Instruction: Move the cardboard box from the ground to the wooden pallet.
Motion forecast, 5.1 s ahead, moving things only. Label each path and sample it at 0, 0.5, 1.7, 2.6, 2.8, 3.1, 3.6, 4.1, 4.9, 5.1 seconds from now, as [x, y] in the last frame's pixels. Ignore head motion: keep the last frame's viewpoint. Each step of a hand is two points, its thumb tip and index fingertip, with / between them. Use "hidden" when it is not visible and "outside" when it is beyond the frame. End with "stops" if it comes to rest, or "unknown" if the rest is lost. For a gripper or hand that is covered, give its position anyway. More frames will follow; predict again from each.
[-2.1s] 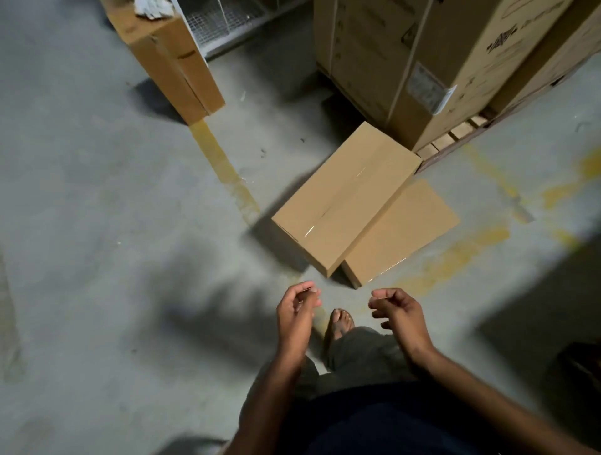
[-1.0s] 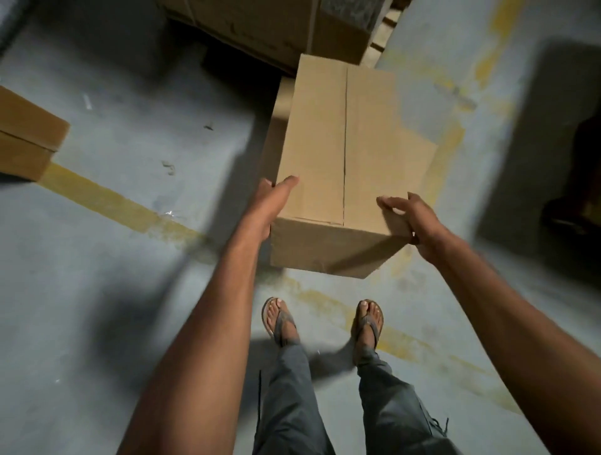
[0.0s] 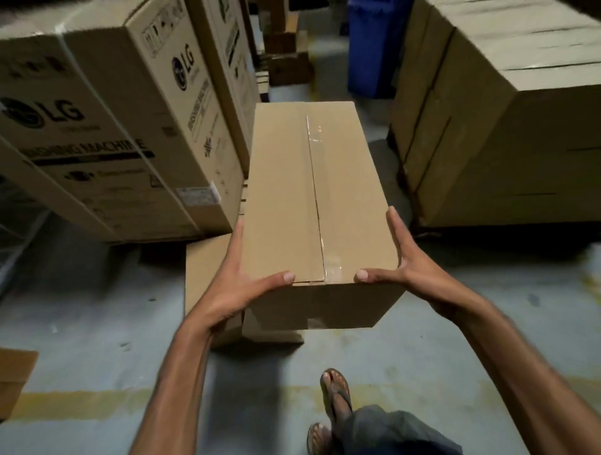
taped brown cardboard box: [315, 206] outside outside outside outside outside outside outside outside outside
left hand: [297, 279]/[266, 219] [568, 261]/[500, 195] outside outside outside outside outside outside outside outside
right hand: [361, 274]/[393, 204] outside outside outside outside outside outside outside outside outside

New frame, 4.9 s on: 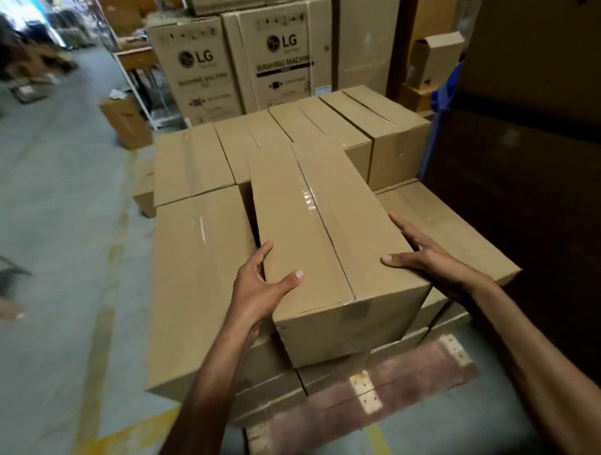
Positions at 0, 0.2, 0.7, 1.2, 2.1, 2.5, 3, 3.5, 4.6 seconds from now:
taped brown cardboard box: [331, 244] [321, 243] [309, 248] [308, 252] [312, 247] [309, 250] [309, 250] [309, 250] hidden
left hand: [305, 275]/[272, 242] [302, 271]/[267, 245] [293, 282]/[267, 261] [294, 310]/[273, 275] [284, 341]/[278, 293] [264, 339]/[255, 302] outside outside outside
right hand: [381, 263]/[386, 215] [372, 254]/[370, 212] [358, 269]/[353, 230] [348, 264]/[347, 240] [316, 307]/[310, 280] [284, 338]/[281, 308] outside outside outside/[5, 189]

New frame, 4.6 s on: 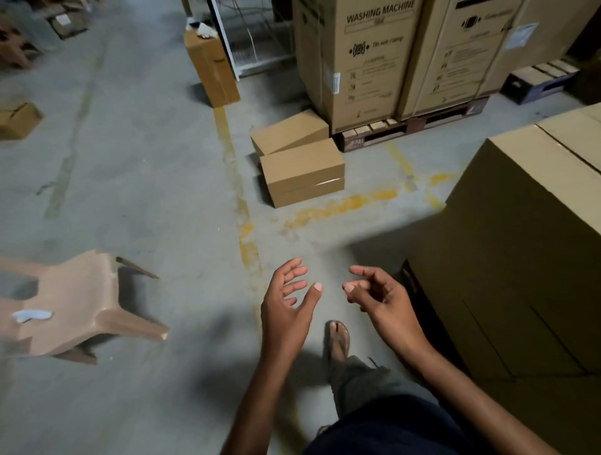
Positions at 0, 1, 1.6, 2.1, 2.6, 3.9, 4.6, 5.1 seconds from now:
taped brown cardboard box: [303, 173] [303, 173] [303, 173] [303, 173] [304, 167] [295, 168] [281, 142] [251, 223]
left hand: [319, 287]/[304, 263] [248, 123]/[247, 116] [253, 121]/[253, 115] [258, 150]/[257, 146] [262, 154]/[263, 160] [287, 126]/[282, 128] [223, 94]/[245, 87] [177, 148]/[215, 138]
right hand: [350, 288]/[350, 272] [274, 118]/[278, 116] [264, 123]/[267, 124] [267, 171]/[276, 168] [268, 172]/[275, 185] [294, 138]/[300, 140] [215, 114]/[253, 121] [145, 173]/[185, 198]

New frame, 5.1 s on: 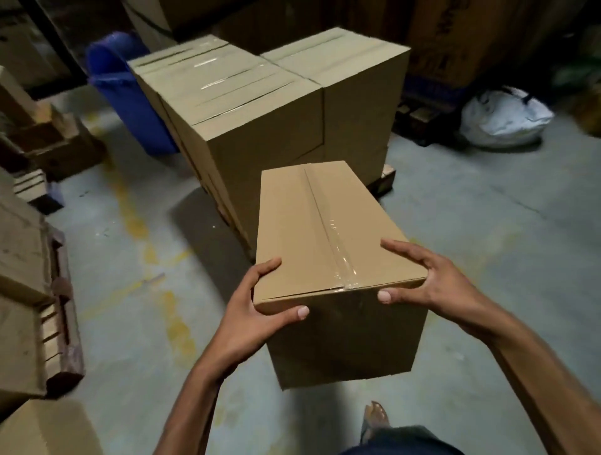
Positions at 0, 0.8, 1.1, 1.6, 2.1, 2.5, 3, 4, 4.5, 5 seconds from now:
taped brown cardboard box: [336, 263] [485, 133] [506, 94] [520, 75] [502, 48] [475, 40] [449, 29] outside outside outside
left hand: [314, 307]/[289, 254] [473, 106]/[456, 88] [506, 38]/[494, 32] outside/[521, 5] outside outside outside outside outside outside
right hand: [383, 294]/[385, 234] [535, 109]/[556, 89] [557, 45]/[579, 39] [596, 5]/[588, 14] outside outside outside outside outside outside

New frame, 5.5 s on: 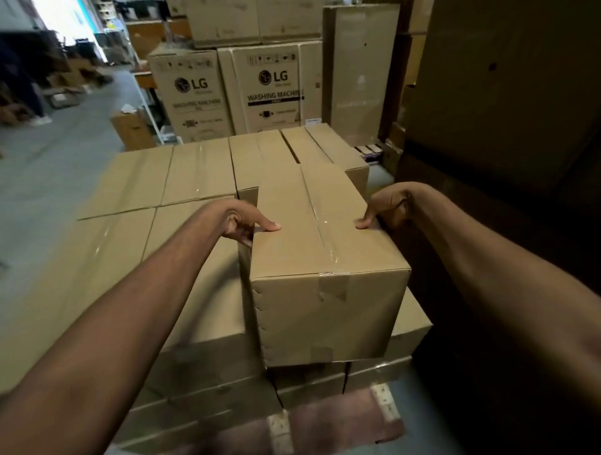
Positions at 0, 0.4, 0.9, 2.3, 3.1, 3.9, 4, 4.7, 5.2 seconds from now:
taped brown cardboard box: [324, 258] [303, 249] [297, 248] [292, 254] [282, 260] [269, 270] [269, 270] hidden hidden
left hand: [280, 235]/[274, 229] [275, 256]/[260, 239] [272, 272]/[239, 244] [261, 330]/[258, 288] [239, 341]/[235, 297] [105, 376]/[94, 346] [51, 398]/[42, 367] outside outside
right hand: [361, 234]/[356, 227] [331, 252]/[334, 224] [325, 266]/[326, 230] [344, 316]/[325, 266] [262, 345]/[258, 301] [157, 394]/[156, 355] [106, 422]/[104, 383] outside outside

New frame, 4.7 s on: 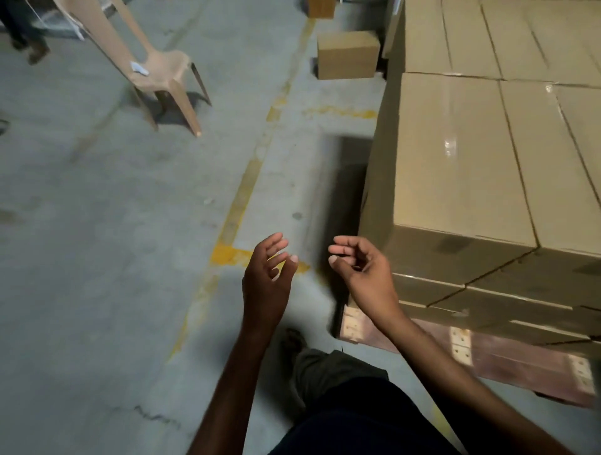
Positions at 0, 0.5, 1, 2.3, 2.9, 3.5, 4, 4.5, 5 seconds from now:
taped brown cardboard box: [347, 54] [347, 54] [347, 54] [347, 54] [347, 54] [347, 54] [350, 56] [343, 56] [347, 69]
left hand: [293, 251]/[281, 230] [243, 116]/[236, 89] [235, 28]/[236, 7] outside outside [322, 33]/[320, 30] [322, 33]/[321, 33] [316, 33]/[316, 34] [322, 47]/[320, 50]
right hand: [332, 257]/[333, 240] [275, 119]/[278, 106] [256, 42]/[259, 30] outside outside [328, 42]/[335, 44] [323, 45]/[332, 46] [326, 39]/[327, 55] [329, 49]/[331, 56]

